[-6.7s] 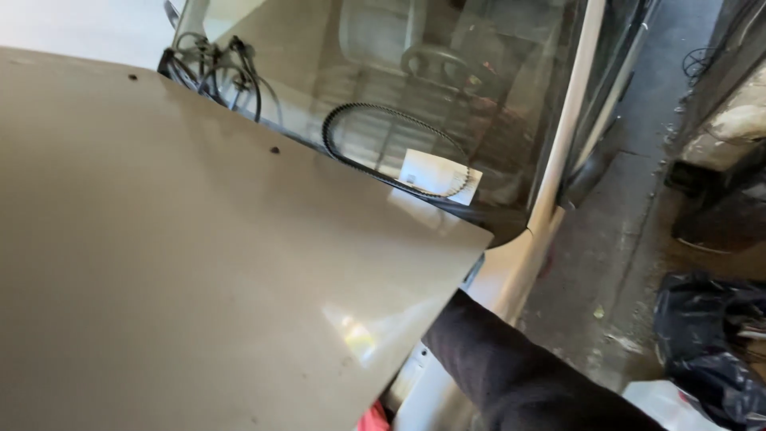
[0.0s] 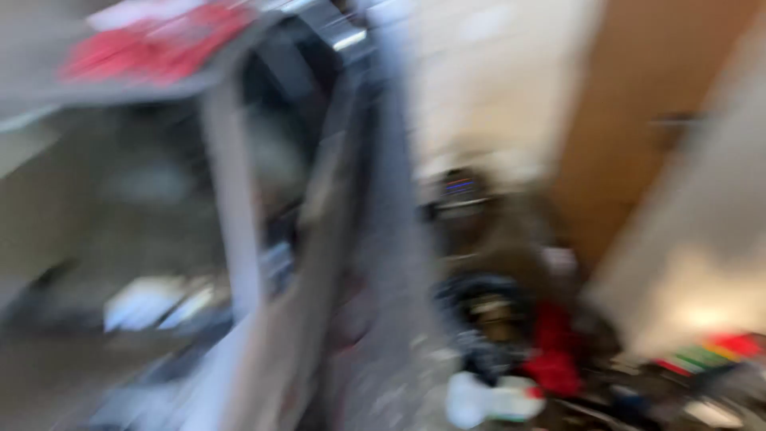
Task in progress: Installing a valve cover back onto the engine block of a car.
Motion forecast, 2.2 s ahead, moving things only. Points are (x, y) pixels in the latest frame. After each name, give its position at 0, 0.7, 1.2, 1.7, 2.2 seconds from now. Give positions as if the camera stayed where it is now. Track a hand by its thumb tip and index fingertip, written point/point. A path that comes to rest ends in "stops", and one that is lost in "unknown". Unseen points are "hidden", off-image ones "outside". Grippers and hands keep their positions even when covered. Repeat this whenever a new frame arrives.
right hand: (636, 339)/(626, 322) outside outside outside outside

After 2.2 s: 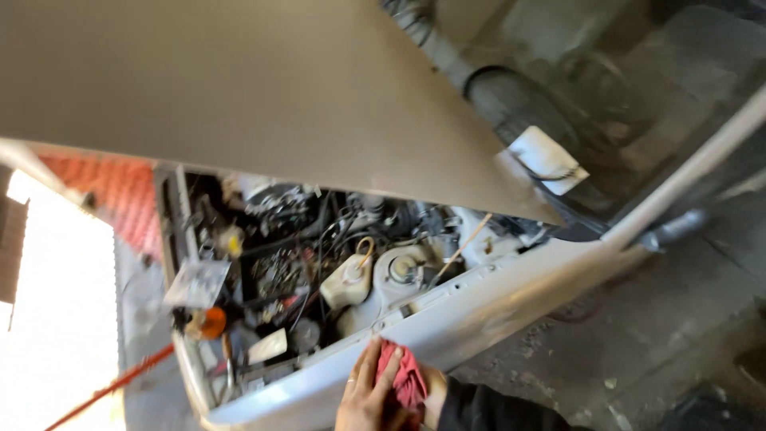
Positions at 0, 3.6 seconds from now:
red shop rag: (401, 375) (407, 291)
right hand: (402, 381)/(389, 380) (609, 228)/(622, 224)

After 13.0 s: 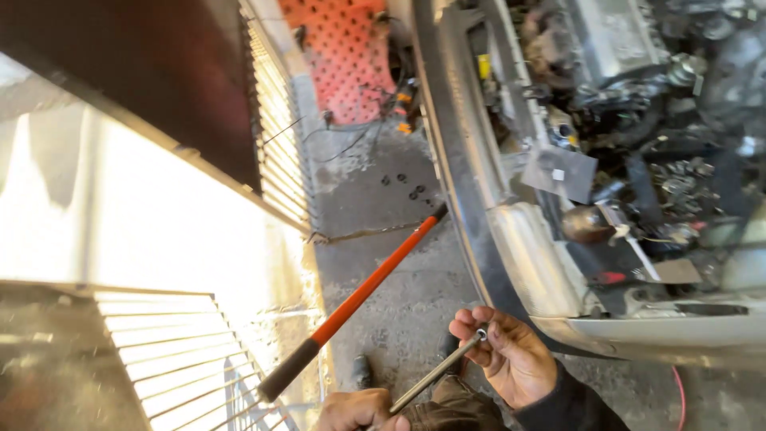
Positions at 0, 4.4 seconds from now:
L-shaped metal socket wrench: (436, 372) (506, 18)
left hand: (407, 417)/(364, 430) (481, 9)/(478, 5)
right hand: (496, 328)/(478, 313) (503, 14)/(525, 11)

